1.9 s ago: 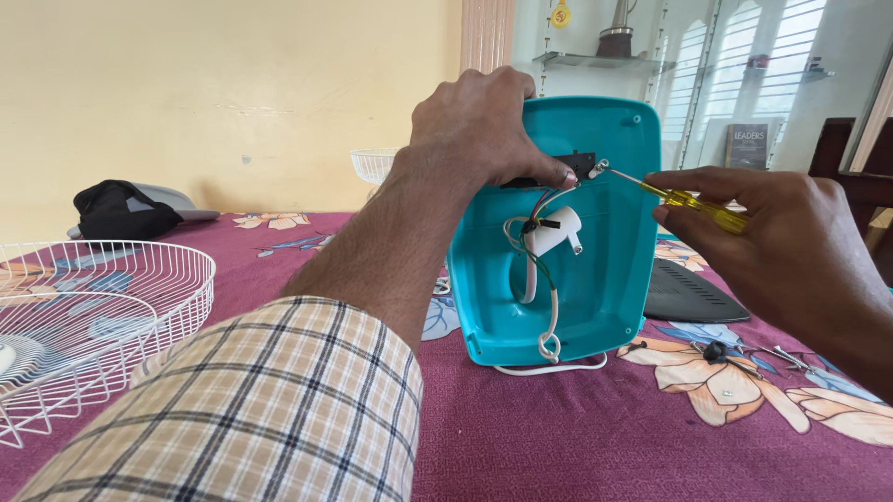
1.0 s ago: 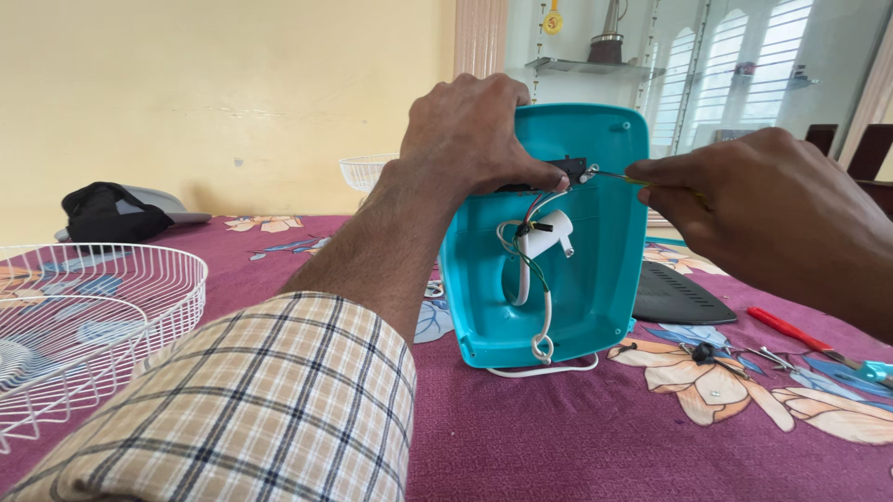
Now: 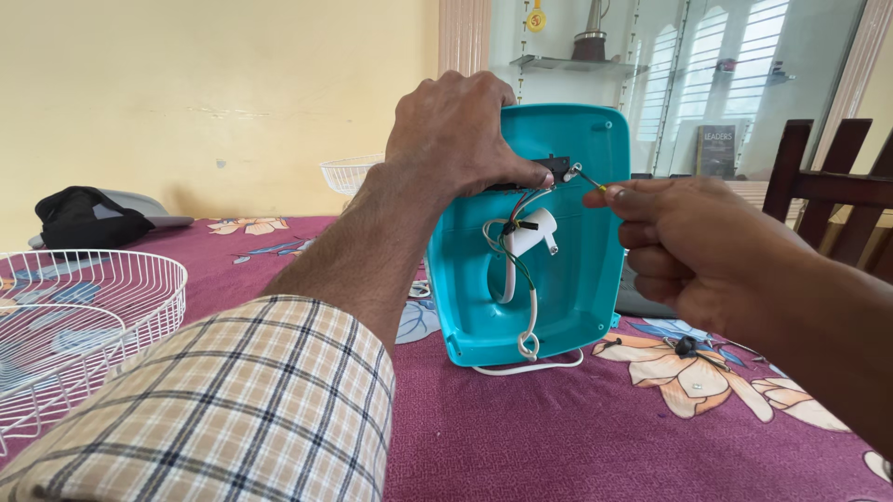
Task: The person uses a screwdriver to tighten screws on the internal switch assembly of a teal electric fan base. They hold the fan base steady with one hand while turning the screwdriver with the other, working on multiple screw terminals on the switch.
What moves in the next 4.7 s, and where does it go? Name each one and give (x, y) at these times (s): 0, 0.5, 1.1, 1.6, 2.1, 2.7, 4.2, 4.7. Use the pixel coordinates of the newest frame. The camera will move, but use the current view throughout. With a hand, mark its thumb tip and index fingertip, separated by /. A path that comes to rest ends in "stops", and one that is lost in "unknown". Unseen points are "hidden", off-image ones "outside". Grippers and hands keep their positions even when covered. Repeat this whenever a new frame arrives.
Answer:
yellow-handled screwdriver: (603, 190) (606, 193) (655, 231) (658, 269) (642, 281) (624, 285) (590, 280) (620, 290)
left hand: (547, 189)/(498, 108) (547, 189)/(499, 109) (537, 159)/(495, 72) (520, 210)/(393, 180) (542, 224)/(379, 164) (538, 233)/(406, 174) (526, 232)/(468, 216) (529, 233)/(464, 216)
right hand: (618, 185)/(590, 205) (625, 181)/(586, 196) (643, 202)/(605, 221) (651, 267)/(654, 281) (614, 290)/(618, 261) (603, 299)/(596, 269) (623, 281)/(575, 274) (629, 274)/(597, 278)

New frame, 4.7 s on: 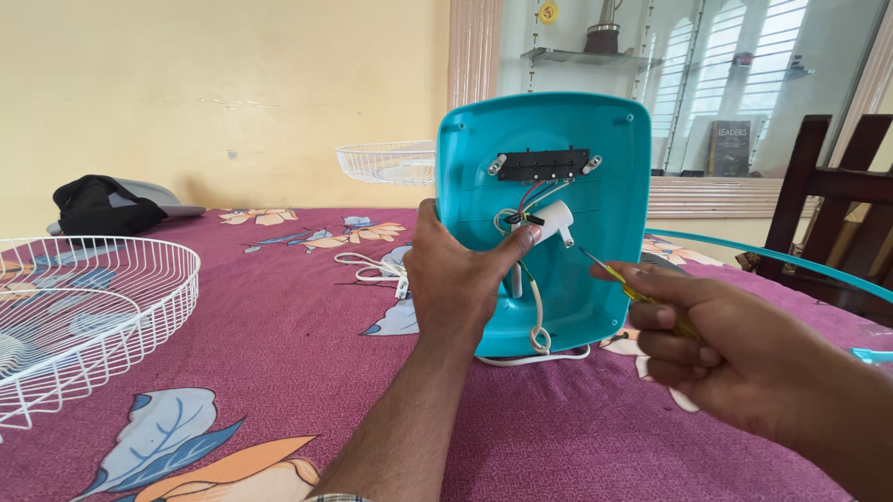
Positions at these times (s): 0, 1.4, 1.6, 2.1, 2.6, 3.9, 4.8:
yellow-handled screwdriver: (631, 289) (616, 273) (608, 268) (603, 273) (600, 275) (650, 274) (642, 277)
right hand: (641, 273)/(608, 276) (604, 282)/(593, 261) (607, 278)/(593, 260) (618, 266)/(589, 267) (635, 279)/(589, 270) (625, 284)/(626, 263) (612, 300)/(616, 269)

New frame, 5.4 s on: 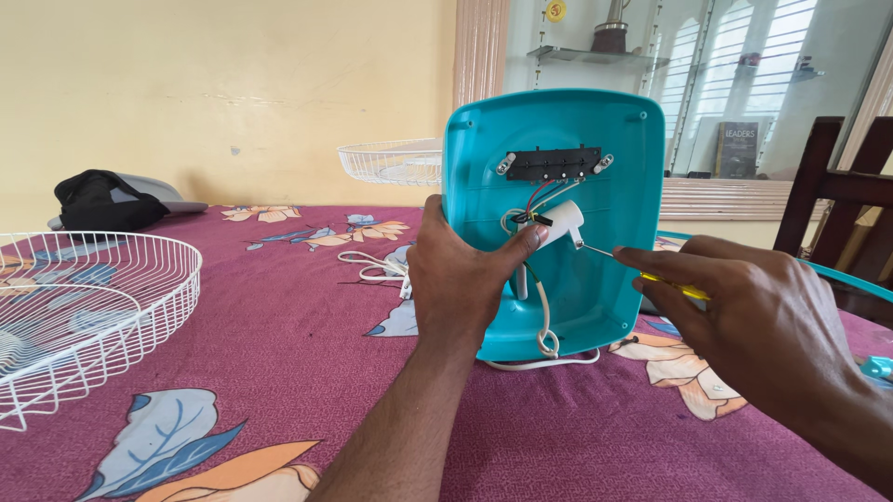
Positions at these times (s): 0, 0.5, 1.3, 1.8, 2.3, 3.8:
yellow-handled screwdriver: (653, 276) (638, 273) (613, 278) (607, 274) (660, 252) (625, 261)
right hand: (632, 297)/(625, 263) (627, 297)/(619, 261) (620, 280)/(605, 280) (641, 267)/(630, 278) (678, 252)/(661, 250) (634, 271)/(633, 269)

